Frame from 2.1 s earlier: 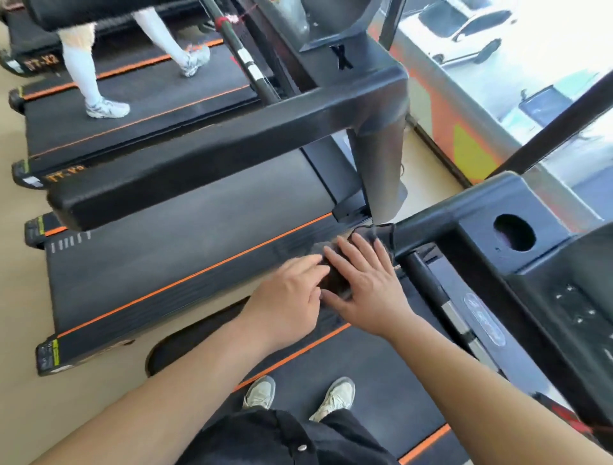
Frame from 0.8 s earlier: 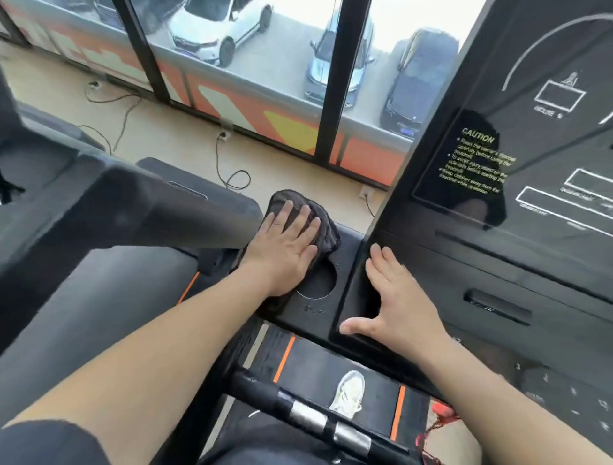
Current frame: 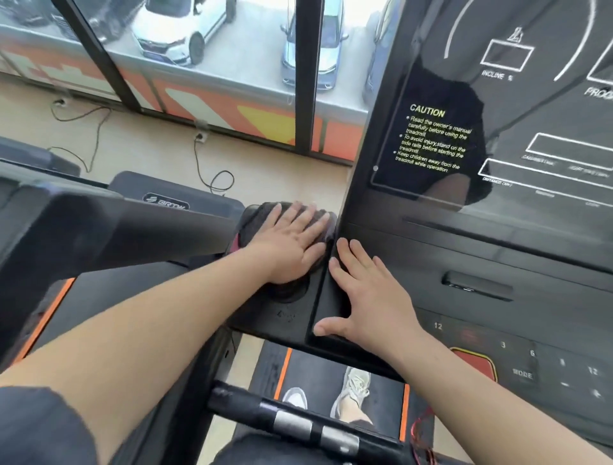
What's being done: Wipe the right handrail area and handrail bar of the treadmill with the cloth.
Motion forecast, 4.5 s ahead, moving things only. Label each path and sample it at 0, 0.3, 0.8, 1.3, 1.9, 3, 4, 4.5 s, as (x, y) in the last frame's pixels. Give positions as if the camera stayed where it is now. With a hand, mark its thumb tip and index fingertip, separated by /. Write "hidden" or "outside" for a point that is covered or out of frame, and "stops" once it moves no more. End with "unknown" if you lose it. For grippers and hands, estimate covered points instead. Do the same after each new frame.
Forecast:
dark grey and maroon cloth: (280, 230) (280, 243) (279, 240) (287, 251) (254, 293) (246, 293) (302, 242) (290, 247)
left hand: (322, 242)/(324, 211) (317, 273)/(321, 237) (315, 266)/(320, 232) (287, 257)/(296, 261) (309, 305)/(298, 300) (303, 298)/(296, 265) (325, 265)/(320, 232) (304, 290)/(308, 255)

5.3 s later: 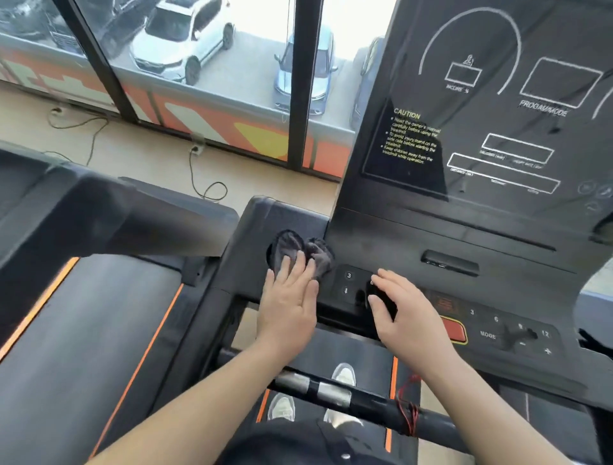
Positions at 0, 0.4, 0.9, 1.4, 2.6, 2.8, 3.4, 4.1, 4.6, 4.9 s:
dark grey and maroon cloth: (301, 254) (342, 242) (308, 310) (250, 272) (259, 380) (269, 354) (269, 360) (286, 368) (313, 381) (373, 381)
left hand: (313, 281)/(314, 259) (346, 258)/(337, 230) (292, 315)/(301, 310) (248, 304)/(252, 296) (218, 372)/(206, 346) (288, 379)/(273, 353) (301, 420)/(273, 373) (309, 351)/(307, 351) (348, 360)/(338, 367) (395, 428)/(378, 389)
right hand: (372, 301)/(372, 279) (387, 294)/(384, 276) (343, 297)/(335, 283) (310, 317)/(301, 305) (275, 351)/(298, 368) (283, 349)/(287, 362) (361, 420)/(369, 395) (373, 421)/(386, 400) (417, 440)/(414, 407) (417, 444)/(418, 414)

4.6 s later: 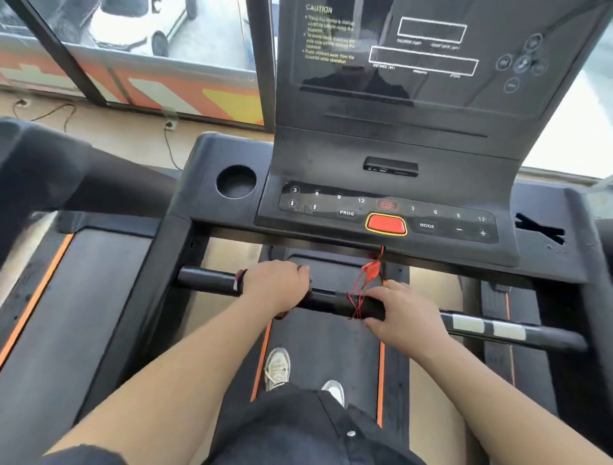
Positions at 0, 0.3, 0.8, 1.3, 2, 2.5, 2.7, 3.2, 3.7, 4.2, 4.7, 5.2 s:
dark grey and maroon cloth: (272, 287) (323, 277) (323, 281) (315, 288) (229, 283) (217, 285) (215, 269) (291, 275) (311, 284) (324, 293) (341, 303) (323, 283)
left hand: (300, 263)/(297, 275) (341, 309)/(331, 286) (348, 309)/(341, 292) (338, 305)/(331, 289) (233, 275)/(233, 282) (204, 264)/(202, 277) (237, 285)/(232, 286) (321, 305)/(318, 295) (354, 287)/(344, 293) (368, 284)/(360, 296) (377, 295)/(377, 304) (319, 275)/(327, 273)
right hand: (362, 317)/(362, 294) (363, 320)/(366, 300) (364, 319)/(370, 306) (364, 316)/(370, 301) (302, 314)/(315, 278) (285, 308)/(301, 268) (283, 311)/(299, 274) (357, 330)/(372, 291) (398, 321)/(406, 302) stops

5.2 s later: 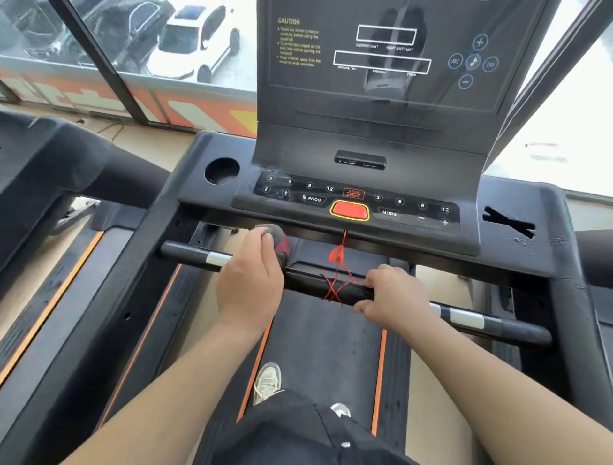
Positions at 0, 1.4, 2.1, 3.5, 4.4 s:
dark grey and maroon cloth: (268, 247) (321, 268) (396, 307) (369, 287) (468, 317)
left hand: (262, 238)/(274, 240) (302, 241)/(321, 251) (412, 290)/(401, 295) (400, 291)/(384, 303) (498, 345)/(497, 311)
right hand: (354, 300)/(365, 285) (424, 319)/(434, 299) (429, 317)/(438, 308) (424, 318)/(434, 303) (557, 358)/(598, 368)

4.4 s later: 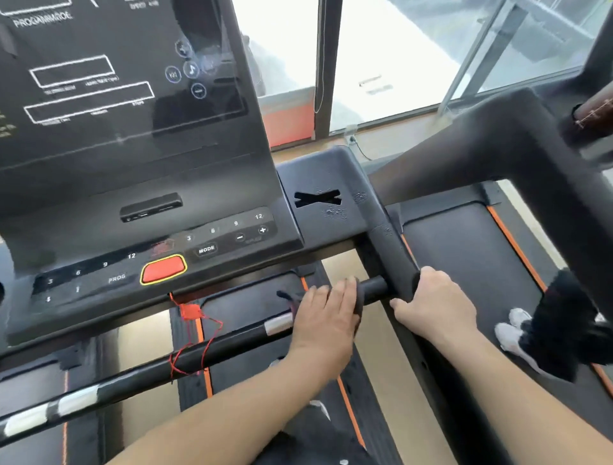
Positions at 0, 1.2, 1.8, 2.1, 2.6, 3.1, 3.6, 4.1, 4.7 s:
dark grey and maroon cloth: (324, 302) (363, 299) (362, 307) (330, 305) (321, 309) (291, 324) (222, 335) (340, 311) (336, 311)
left hand: (353, 315)/(344, 281) (384, 275)/(371, 277) (368, 333)/(379, 310) (277, 341)/(295, 332) (182, 351)/(204, 344) (160, 354)/(181, 353) (157, 347)/(180, 322) (242, 326)/(258, 308) (256, 320)/(270, 299)
right hand: (394, 299)/(420, 290) (410, 284)/(418, 269) (374, 321)/(345, 282) (324, 315)/(343, 284) (302, 289)/(315, 310) (290, 301)/(301, 318) (196, 341)/(215, 341) (335, 276)/(350, 294) (327, 289)/(342, 295)

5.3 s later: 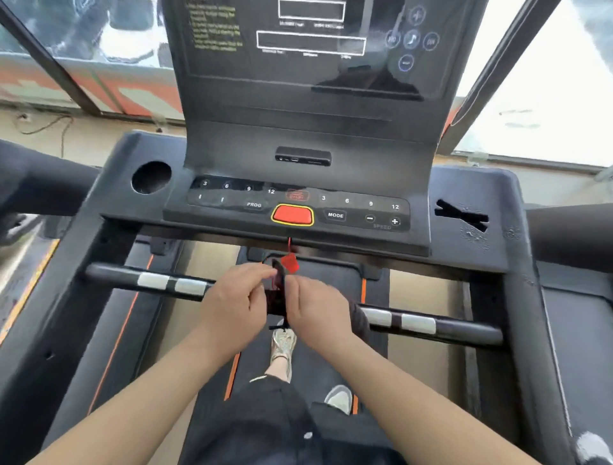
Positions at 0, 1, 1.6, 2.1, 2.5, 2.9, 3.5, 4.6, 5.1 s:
dark grey and maroon cloth: (311, 305) (464, 306) (479, 228) (467, 188) (470, 201) (472, 215) (469, 219) (503, 208) (530, 287)
left hand: (254, 286)/(272, 276) (472, 297)/(476, 299) (515, 258)/(501, 231) (504, 206)/(498, 173) (500, 221)/(502, 187) (497, 249)/(502, 214) (488, 258)/(497, 215) (550, 242)/(537, 233) (566, 345)/(570, 334)
right hand: (289, 281)/(292, 296) (502, 273)/(468, 282) (511, 279)/(534, 272) (505, 276)/(528, 271) (505, 276)/(534, 281) (504, 274)/(535, 279) (503, 272)/(534, 279) (595, 316)/(573, 312) outside/(599, 289)

